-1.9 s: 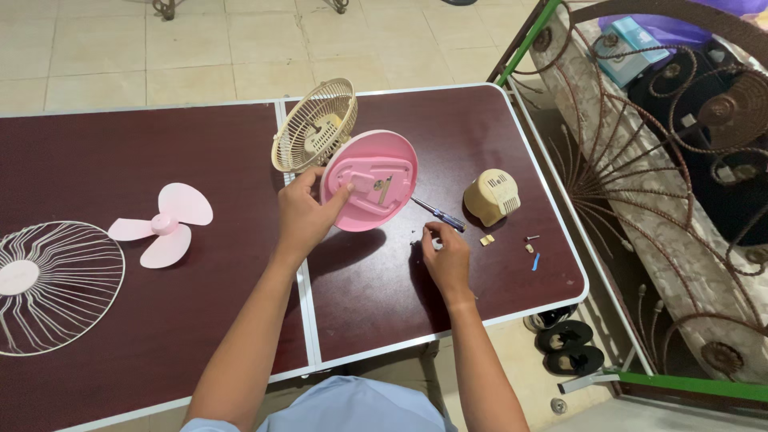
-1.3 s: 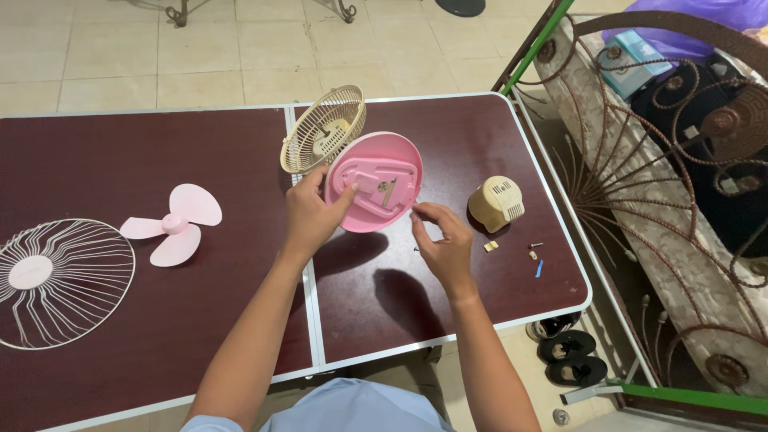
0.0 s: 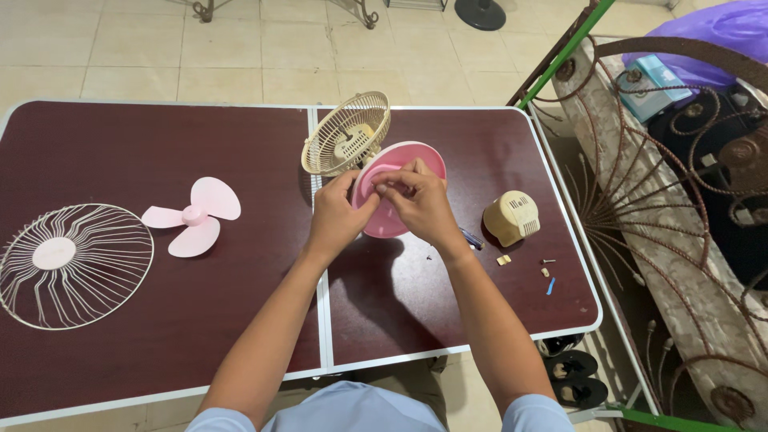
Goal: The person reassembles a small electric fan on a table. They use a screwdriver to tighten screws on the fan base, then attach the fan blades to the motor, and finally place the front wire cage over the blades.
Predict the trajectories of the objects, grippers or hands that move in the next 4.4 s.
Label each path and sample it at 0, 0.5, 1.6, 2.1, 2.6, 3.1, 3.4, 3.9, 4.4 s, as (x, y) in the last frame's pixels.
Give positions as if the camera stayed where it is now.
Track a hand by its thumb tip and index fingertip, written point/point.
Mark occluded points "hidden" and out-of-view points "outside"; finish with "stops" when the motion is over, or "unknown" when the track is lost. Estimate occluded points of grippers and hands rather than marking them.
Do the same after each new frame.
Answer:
blue-handled screwdriver: (466, 236) (466, 236) (466, 236) (459, 224) (484, 197) (481, 199) (473, 202) stops
small metal screw: hidden hidden (375, 181) (371, 180) (376, 186) (387, 184) stops
left hand: (377, 194)/(370, 176) (377, 192)/(368, 177) (378, 189)/(366, 171) (380, 190)/(366, 174) (385, 192)/(368, 180) (395, 194)/(378, 185) stops
right hand: (378, 189)/(375, 179) (375, 183)/(383, 179) (437, 217)/(445, 193) (457, 233)/(460, 225) (477, 213)/(482, 204) (440, 231)/(442, 217) (434, 228)/(436, 214) (431, 226)/(433, 213) (429, 227)/(424, 209)

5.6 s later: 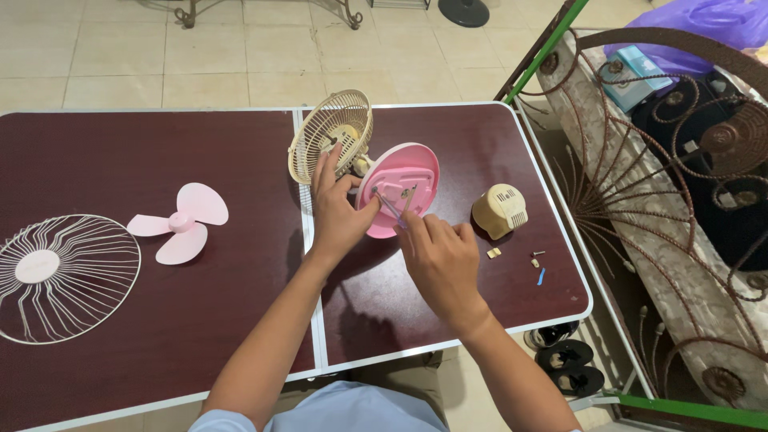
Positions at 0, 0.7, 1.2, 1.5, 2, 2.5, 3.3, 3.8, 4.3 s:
blue-handled screwdriver: (398, 216) (401, 210) (400, 209) (402, 209) (400, 209) (401, 211) (403, 203) (404, 197) (402, 192)
right hand: (399, 225)/(407, 216) (404, 222)/(411, 212) (404, 220)/(412, 207) (412, 221)/(419, 211) (412, 225)/(414, 209) (410, 230)/(415, 209) (420, 214)/(419, 204) (407, 205)/(422, 191) (422, 201)/(425, 187)

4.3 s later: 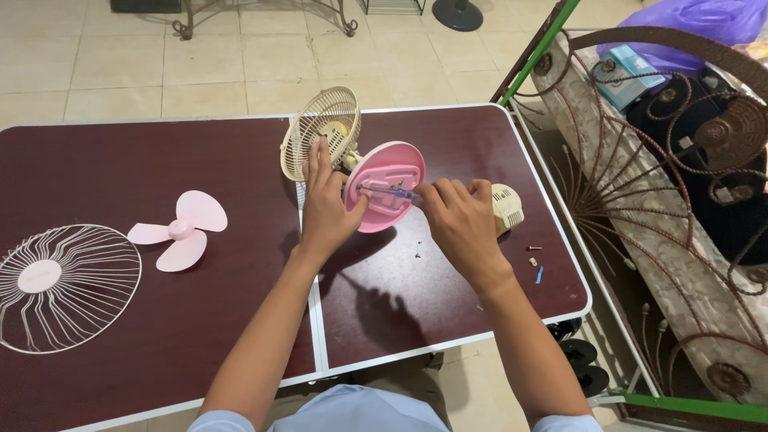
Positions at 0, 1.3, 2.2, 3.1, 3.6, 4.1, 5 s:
blue-handled screwdriver: (397, 192) (392, 208) (391, 207) (387, 203) (386, 206) (387, 203) (382, 208)
right hand: (417, 200)/(420, 187) (396, 220)/(403, 205) (398, 218)/(404, 211) (395, 217)/(399, 204) (386, 214)/(398, 206) (403, 214)/(395, 203) (383, 217)/(393, 212)

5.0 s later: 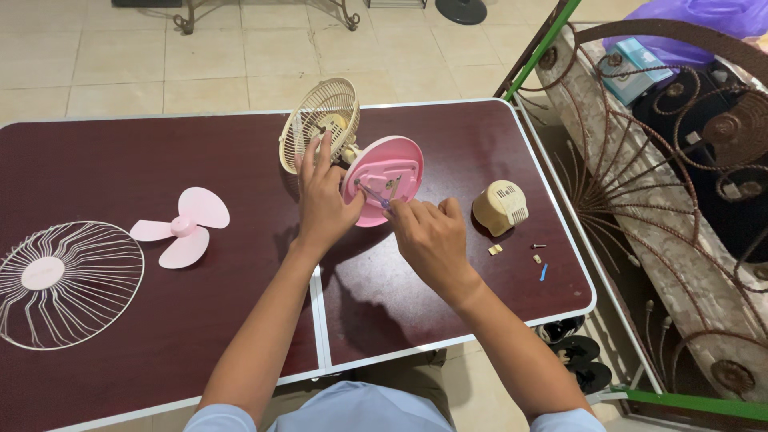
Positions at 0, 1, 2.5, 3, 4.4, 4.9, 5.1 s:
blue-handled screwdriver: (384, 203) (387, 201) (429, 196) (440, 194) (466, 209) (465, 215) (464, 219)
right hand: (385, 213)/(395, 207) (389, 212)/(397, 205) (429, 206)/(441, 198) (433, 204)/(445, 196) (459, 217)/(466, 211) (465, 225)/(464, 219) (462, 225)/(464, 220)

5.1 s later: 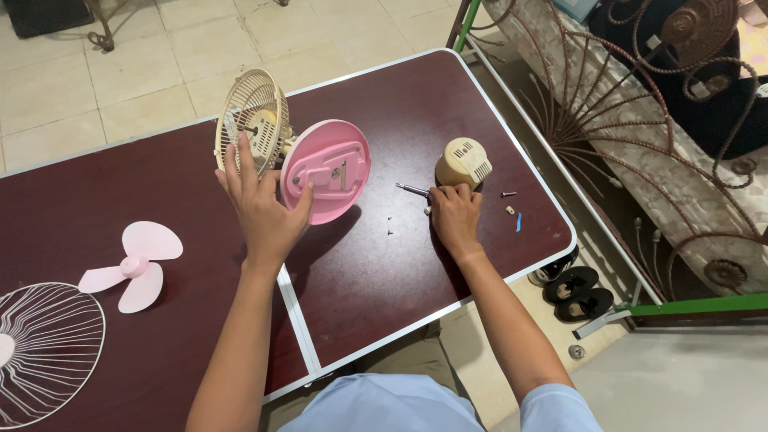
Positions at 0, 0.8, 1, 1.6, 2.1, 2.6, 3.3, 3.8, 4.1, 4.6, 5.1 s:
fan body with pink base and cream rear cage: (301, 150) (298, 152) (296, 154) (292, 160) (291, 162) stops
small metal screw: (296, 181) (286, 179) (285, 181) (275, 184) stops
small metal screw: (390, 233) (390, 233) (388, 223) (381, 192) (352, 172) stops
left hand: (310, 183)/(292, 177) (302, 185)/(279, 179) (301, 185)/(278, 176) (292, 191)/(270, 173) stops
right hand: (431, 197)/(431, 192) (391, 237)/(389, 228) (391, 236)/(388, 232) (383, 197)/(380, 189) (355, 181)/(353, 175) (354, 177)/(348, 171) stops

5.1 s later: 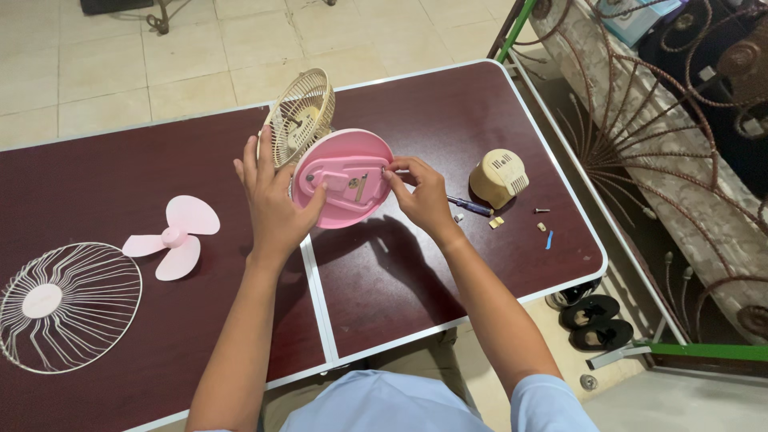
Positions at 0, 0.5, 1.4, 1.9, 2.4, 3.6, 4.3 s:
blue-handled screwdriver: (463, 204) (463, 204) (463, 204) (463, 204) (463, 204) (454, 199) (453, 190)
left hand: (325, 184)/(307, 163) (324, 187)/(306, 165) (359, 175)/(344, 134) (363, 173)/(347, 145) (364, 169)/(348, 141) (359, 170)/(348, 135) (364, 167)/(346, 137)
right hand: (385, 175)/(385, 168) (384, 173)/(378, 161) (385, 176)/(383, 165) (385, 176)/(384, 163) (384, 177)/(384, 159) (453, 207)/(456, 187) (457, 197)/(454, 190)

